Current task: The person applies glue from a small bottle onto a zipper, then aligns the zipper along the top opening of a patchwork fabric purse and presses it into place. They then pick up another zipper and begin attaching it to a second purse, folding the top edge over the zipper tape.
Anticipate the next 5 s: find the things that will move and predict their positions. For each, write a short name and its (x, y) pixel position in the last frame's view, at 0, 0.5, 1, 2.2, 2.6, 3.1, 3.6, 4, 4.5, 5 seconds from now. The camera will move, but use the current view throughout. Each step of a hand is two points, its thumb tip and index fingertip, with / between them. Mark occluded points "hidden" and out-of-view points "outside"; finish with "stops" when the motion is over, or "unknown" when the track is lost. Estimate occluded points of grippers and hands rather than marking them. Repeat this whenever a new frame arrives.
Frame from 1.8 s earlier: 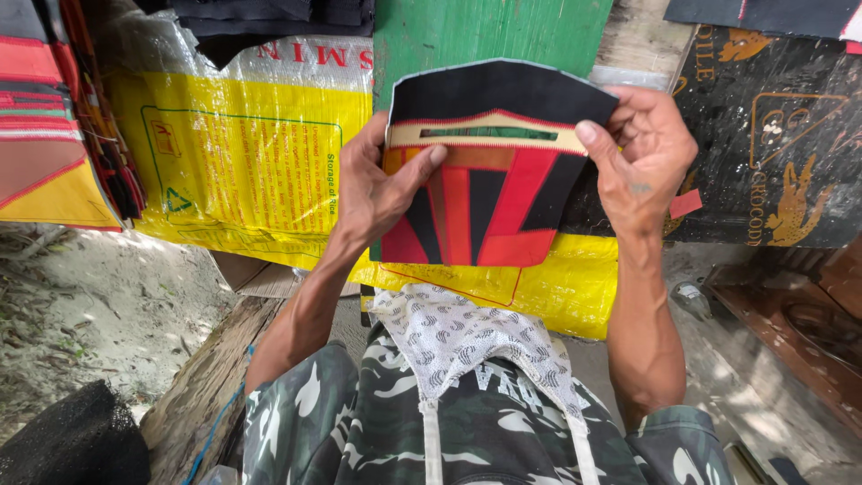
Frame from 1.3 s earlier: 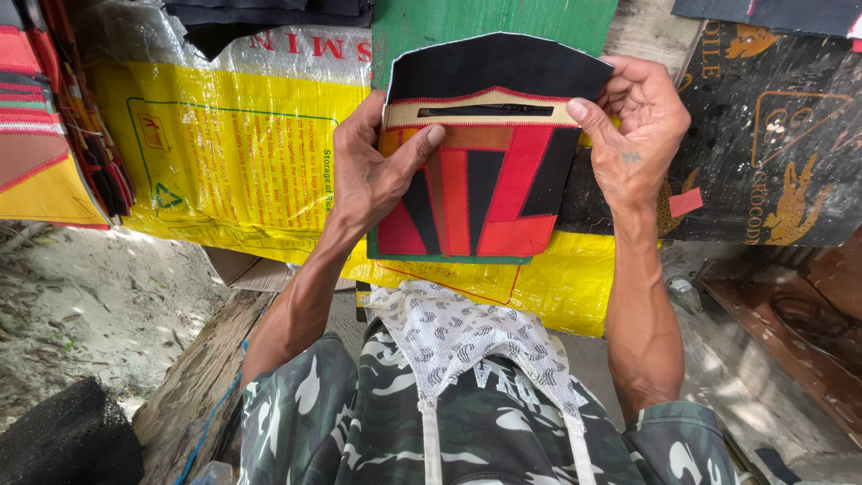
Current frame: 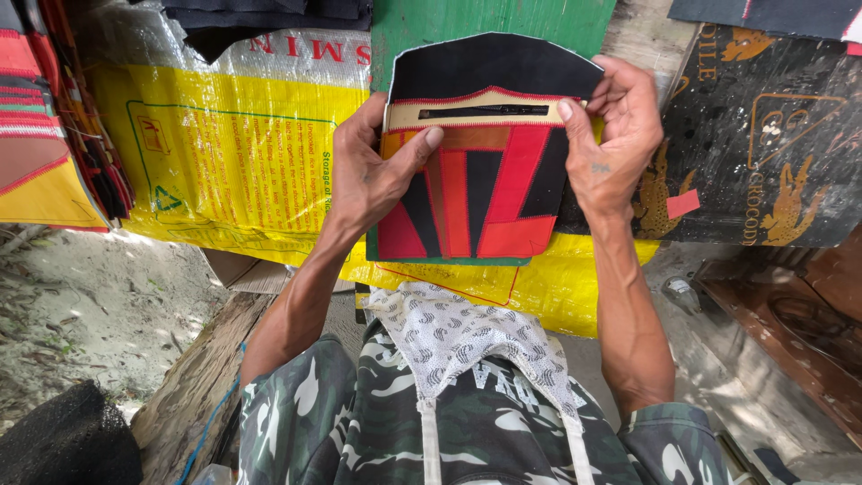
red and black patchwork purse panel: (478, 151) (479, 160) (478, 156) (485, 156) (481, 155) (478, 152) (469, 141) stops
black zipper: (483, 110) (488, 120) (482, 118) (492, 116) (489, 114) (485, 111) (474, 99) (473, 91) (470, 94) (469, 98)
left hand: (438, 131)/(424, 122) (426, 112)/(435, 101) (392, 118)/(398, 106) (433, 137)/(427, 93) (424, 125)/(414, 89) (392, 99)/(404, 60) (378, 78)/(376, 26) (379, 72)/(374, 18) (382, 74)/(372, 21) (383, 77)/(371, 25)
right hand: (557, 97)/(600, 57) (562, 106)/(567, 104) (551, 113)/(554, 107) (558, 115)/(564, 106) (557, 115)/(559, 108) (544, 125)/(555, 107) (538, 118)/(542, 97) (536, 111)/(539, 80) (535, 114)/(526, 82) (509, 124)/(502, 86)

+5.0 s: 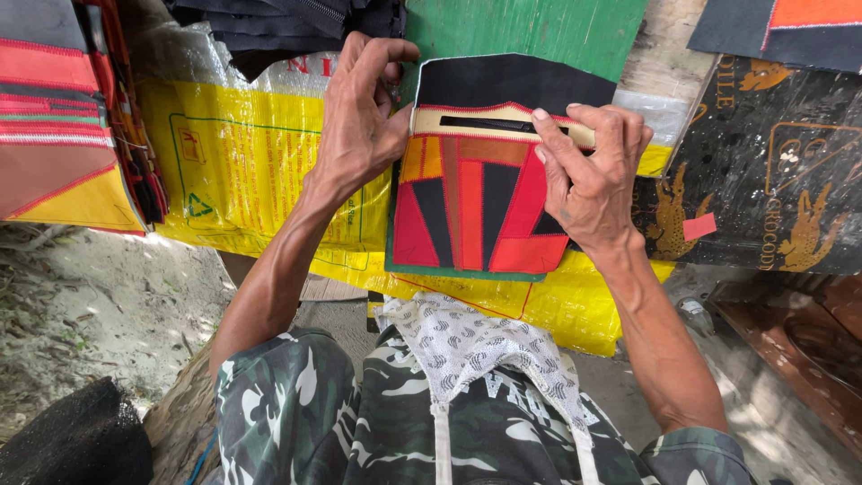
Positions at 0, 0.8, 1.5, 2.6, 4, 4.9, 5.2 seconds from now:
red and black patchwork purse panel: (496, 164) (491, 162) (487, 160) (483, 153) (480, 157) (475, 157) (472, 154)
black zipper: (502, 125) (498, 123) (493, 121) (490, 114) (489, 118) (484, 116) (481, 114)
left hand: (420, 103)/(413, 56) (419, 98)/(409, 53) (418, 100)/(407, 49) (401, 98)/(400, 45) (398, 101)/(401, 46) (394, 101)/(396, 45) (401, 101)/(395, 44)
right hand: (540, 151)/(535, 116) (542, 155)/(520, 115) (515, 146)/(502, 109) (488, 131)/(465, 102) (459, 125)/(460, 96) (441, 126)/(436, 95) (440, 124)/(424, 96)

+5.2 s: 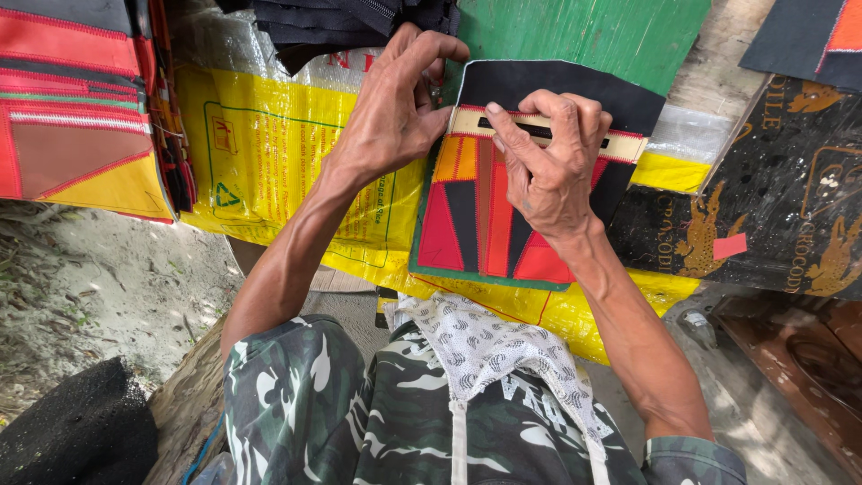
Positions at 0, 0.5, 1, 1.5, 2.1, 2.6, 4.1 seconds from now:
red and black patchwork purse panel: (528, 171) (528, 170) (526, 170) (528, 179) (537, 196) (543, 197) (548, 212)
black zipper: (541, 131) (541, 129) (540, 131) (542, 139) (561, 155) (560, 156) (563, 173)
left hand: (458, 113)/(463, 56) (449, 111)/(462, 58) (463, 113)/(443, 92) (471, 125)/(478, 91) (525, 169)/(554, 135) (586, 174)/(604, 155) (485, 153)/(475, 130)
right hand: (496, 137)/(486, 110) (489, 138)/(487, 108) (489, 137)/(490, 108) (495, 141)/(492, 114) (589, 161)/(589, 148) (623, 173)/(628, 156) (651, 180)/(675, 151)

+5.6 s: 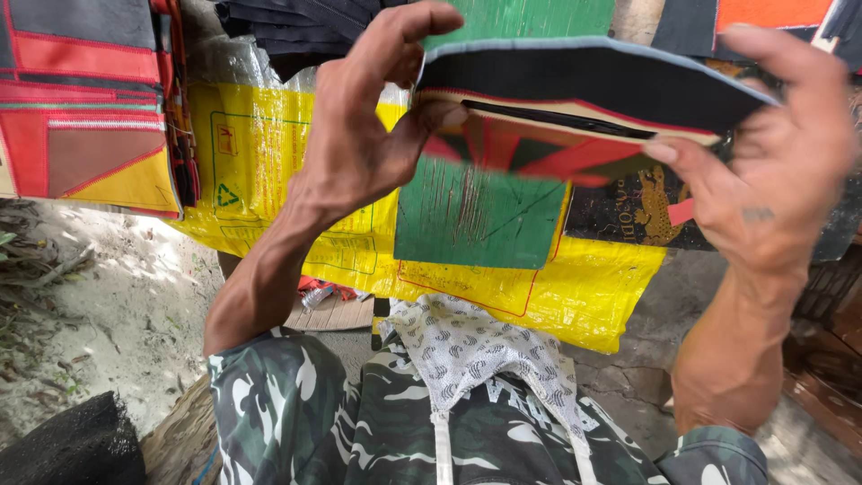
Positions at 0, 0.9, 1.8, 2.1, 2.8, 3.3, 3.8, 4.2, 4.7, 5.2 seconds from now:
red and black patchwork purse panel: (559, 121) (524, 76) (513, 79) (514, 78) (515, 77) (506, 78) (509, 73) (510, 72) (516, 83) (506, 86)
black zipper: (559, 120) (516, 129) (517, 128) (507, 124) (527, 127) (503, 120) (499, 116) (500, 116) (512, 128) (520, 131)
left hand: (446, 114)/(436, 49) (467, 122)/(474, 89) (506, 128)/(504, 98) (460, 123)/(440, 94) (538, 111)/(519, 97) (522, 102)/(524, 82) (445, 96)/(430, 77) (439, 94)/(425, 74) (488, 121)/(481, 109) (508, 129)/(515, 108)
right hand: (653, 146)/(705, 89) (578, 127)/(584, 102) (545, 134)/(572, 96) (554, 140)/(595, 103) (551, 124)/(601, 97) (559, 112)/(587, 87) (556, 108)/(592, 97) (566, 105)/(592, 98) (574, 132)/(597, 113) (541, 133)/(571, 114)

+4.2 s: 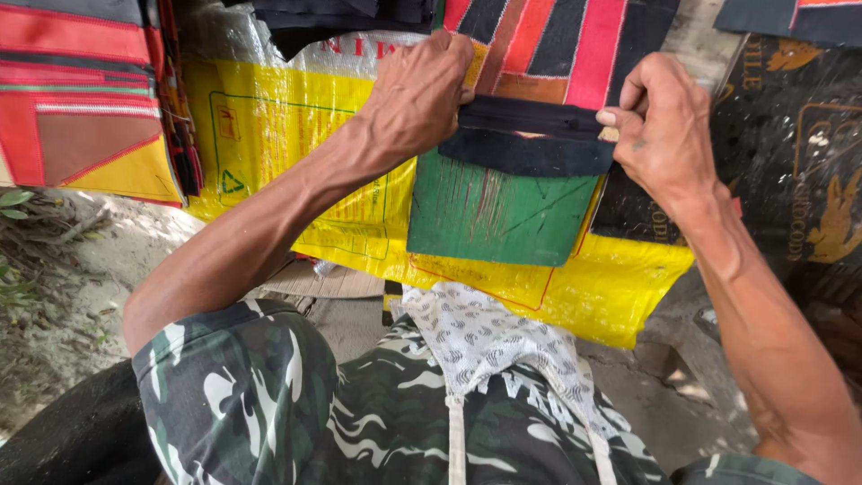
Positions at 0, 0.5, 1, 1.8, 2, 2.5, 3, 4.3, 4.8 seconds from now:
red and black patchwork purse panel: (545, 67) (552, 84) (539, 82) (541, 77) (542, 71) (543, 77) (535, 71) (539, 77) (530, 76)
black zipper: (531, 117) (547, 139) (555, 135) (544, 128) (533, 121) (535, 125) (526, 114) (529, 127) (516, 125)
left hand: (463, 90)/(449, 67) (518, 126)/(510, 114) (538, 130)/(549, 108) (509, 161)/(518, 144) (518, 188)/(526, 167) (512, 196)/(521, 175) (506, 192)/(504, 166) (534, 197)/(526, 169) (473, 188)/(444, 162)
right hand: (607, 106)/(638, 102) (615, 144)/(645, 127) (576, 137)/(613, 121) (586, 136)/(616, 114) (611, 126)/(651, 97) (617, 132)/(649, 105) (574, 130)/(624, 97) (600, 154)/(605, 121) (591, 154)/(609, 119)

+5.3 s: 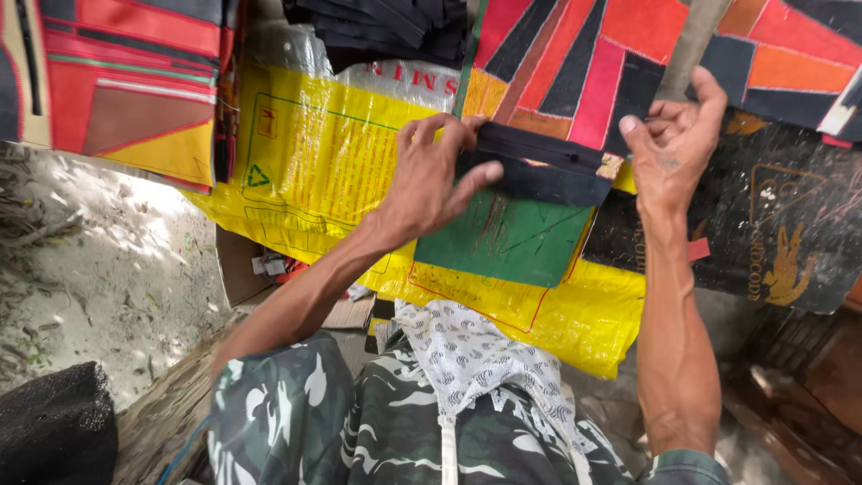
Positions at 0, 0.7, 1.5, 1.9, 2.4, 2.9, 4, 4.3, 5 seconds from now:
red and black patchwork purse panel: (566, 92) (481, 205) (129, 39) (128, 66) stops
black zipper: (540, 148) (519, 131) (31, 20) outside hidden hidden hidden hidden hidden
black zipper: hidden hidden hidden outside outside outside outside outside (804, 139)
left hand: (494, 171)/(473, 130) (361, 183)/(367, 118) (130, 116)/(92, 119) (227, 140)/(214, 130) (703, 129)/(743, 99) (725, 86)/(751, 61) (727, 83)/(761, 51) (718, 77)/(745, 63) (798, 148)/(775, 148)
right hand: (626, 121)/(691, 74) (658, 265)/(702, 250) (620, 169)/(620, 164) (641, 189)/(639, 196) outside outside outside outside (789, 157)/(809, 150)

